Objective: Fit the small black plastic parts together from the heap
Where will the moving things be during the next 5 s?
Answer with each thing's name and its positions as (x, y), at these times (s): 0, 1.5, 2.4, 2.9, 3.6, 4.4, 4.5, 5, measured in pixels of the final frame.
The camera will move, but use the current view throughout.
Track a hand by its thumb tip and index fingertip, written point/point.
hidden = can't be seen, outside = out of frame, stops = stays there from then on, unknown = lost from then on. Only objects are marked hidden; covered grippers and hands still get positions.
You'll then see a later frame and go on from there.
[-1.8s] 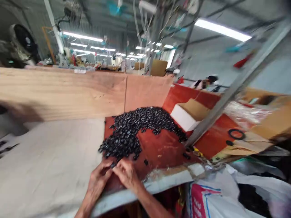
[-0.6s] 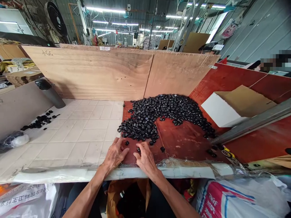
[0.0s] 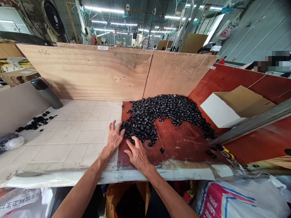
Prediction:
small black plastic part: hidden (138, 150) (130, 152) stops
left hand: (123, 129)/(122, 123) (127, 154)/(127, 149) (129, 153)/(127, 153) (130, 155)/(127, 150) (130, 156)/(129, 151) stops
right hand: (127, 150)/(126, 141) (139, 152)/(137, 150) (132, 156)/(132, 152) (132, 155)/(132, 151) (132, 153)/(132, 149) (132, 152)/(132, 153) (132, 154)/(132, 154) (132, 152)/(131, 150)

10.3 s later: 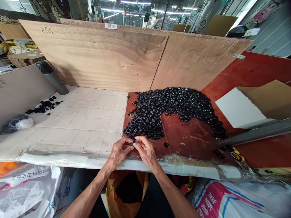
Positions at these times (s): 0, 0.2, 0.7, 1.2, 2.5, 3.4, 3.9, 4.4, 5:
right hand: (135, 144)/(135, 140) (135, 143)/(134, 143) (135, 140)/(137, 149) (136, 141)/(134, 141) (134, 143)/(134, 146) (135, 144)/(133, 144) (135, 145)/(133, 142) (134, 142)/(133, 140) (135, 144)/(133, 143)

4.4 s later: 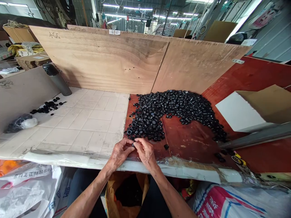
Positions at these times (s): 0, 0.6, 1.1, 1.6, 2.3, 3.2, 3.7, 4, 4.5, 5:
small black plastic part: (133, 143) (133, 144) (132, 142) (131, 143) (135, 143) (134, 144) (133, 163) hidden hidden hidden
small black plastic part: (166, 147) (166, 147) (166, 147) (166, 147) (166, 147) (166, 147) (166, 147) (166, 147) (160, 146) (139, 144)
left hand: (135, 147)/(134, 145) (133, 146)/(133, 144) (132, 144)/(132, 143) (133, 145)/(133, 143) (133, 147)/(134, 143) (136, 147)/(134, 145) (127, 166)/(133, 164) (131, 148)/(131, 147) (132, 141)/(133, 138) (130, 147)/(131, 141)
right hand: (135, 143)/(134, 141) (136, 145)/(134, 144) (133, 144)/(132, 143) (132, 143)/(133, 142) (136, 144)/(135, 146) (134, 145)/(135, 147) (133, 161)/(135, 167) (140, 153)/(140, 150) (161, 146)/(158, 144) (139, 146)/(140, 143)

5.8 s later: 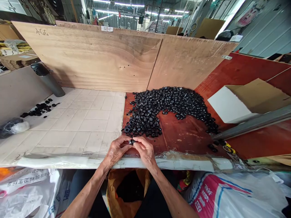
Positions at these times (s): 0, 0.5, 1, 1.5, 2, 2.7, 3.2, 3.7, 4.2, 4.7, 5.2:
small black plastic part: hidden hidden hidden hidden hidden hidden hidden hidden (143, 137) (135, 140) (136, 140)
right hand: (135, 143)/(133, 140) (133, 142)/(134, 137) (134, 142)/(133, 142) (134, 141)/(133, 138) (132, 140)/(131, 145) (130, 145)/(132, 146) (143, 144)/(141, 139) (149, 137)/(150, 130) (143, 138)/(142, 137) (138, 144)/(136, 139) (138, 143)/(138, 139)

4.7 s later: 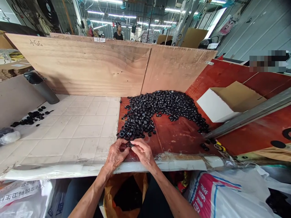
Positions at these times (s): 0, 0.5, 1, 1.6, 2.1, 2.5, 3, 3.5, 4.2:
small black plastic part: (130, 144) (131, 144) (131, 145) (131, 144) (130, 143) (129, 145) (129, 146) (130, 147) (129, 165)
left hand: (128, 148)/(128, 144) (130, 148)/(131, 144) (130, 149)/(131, 145) (129, 148)/(130, 144) (129, 147)/(130, 144) (129, 148)/(130, 146) (131, 149)/(129, 147) (130, 149)/(130, 147) (126, 169)/(130, 165)

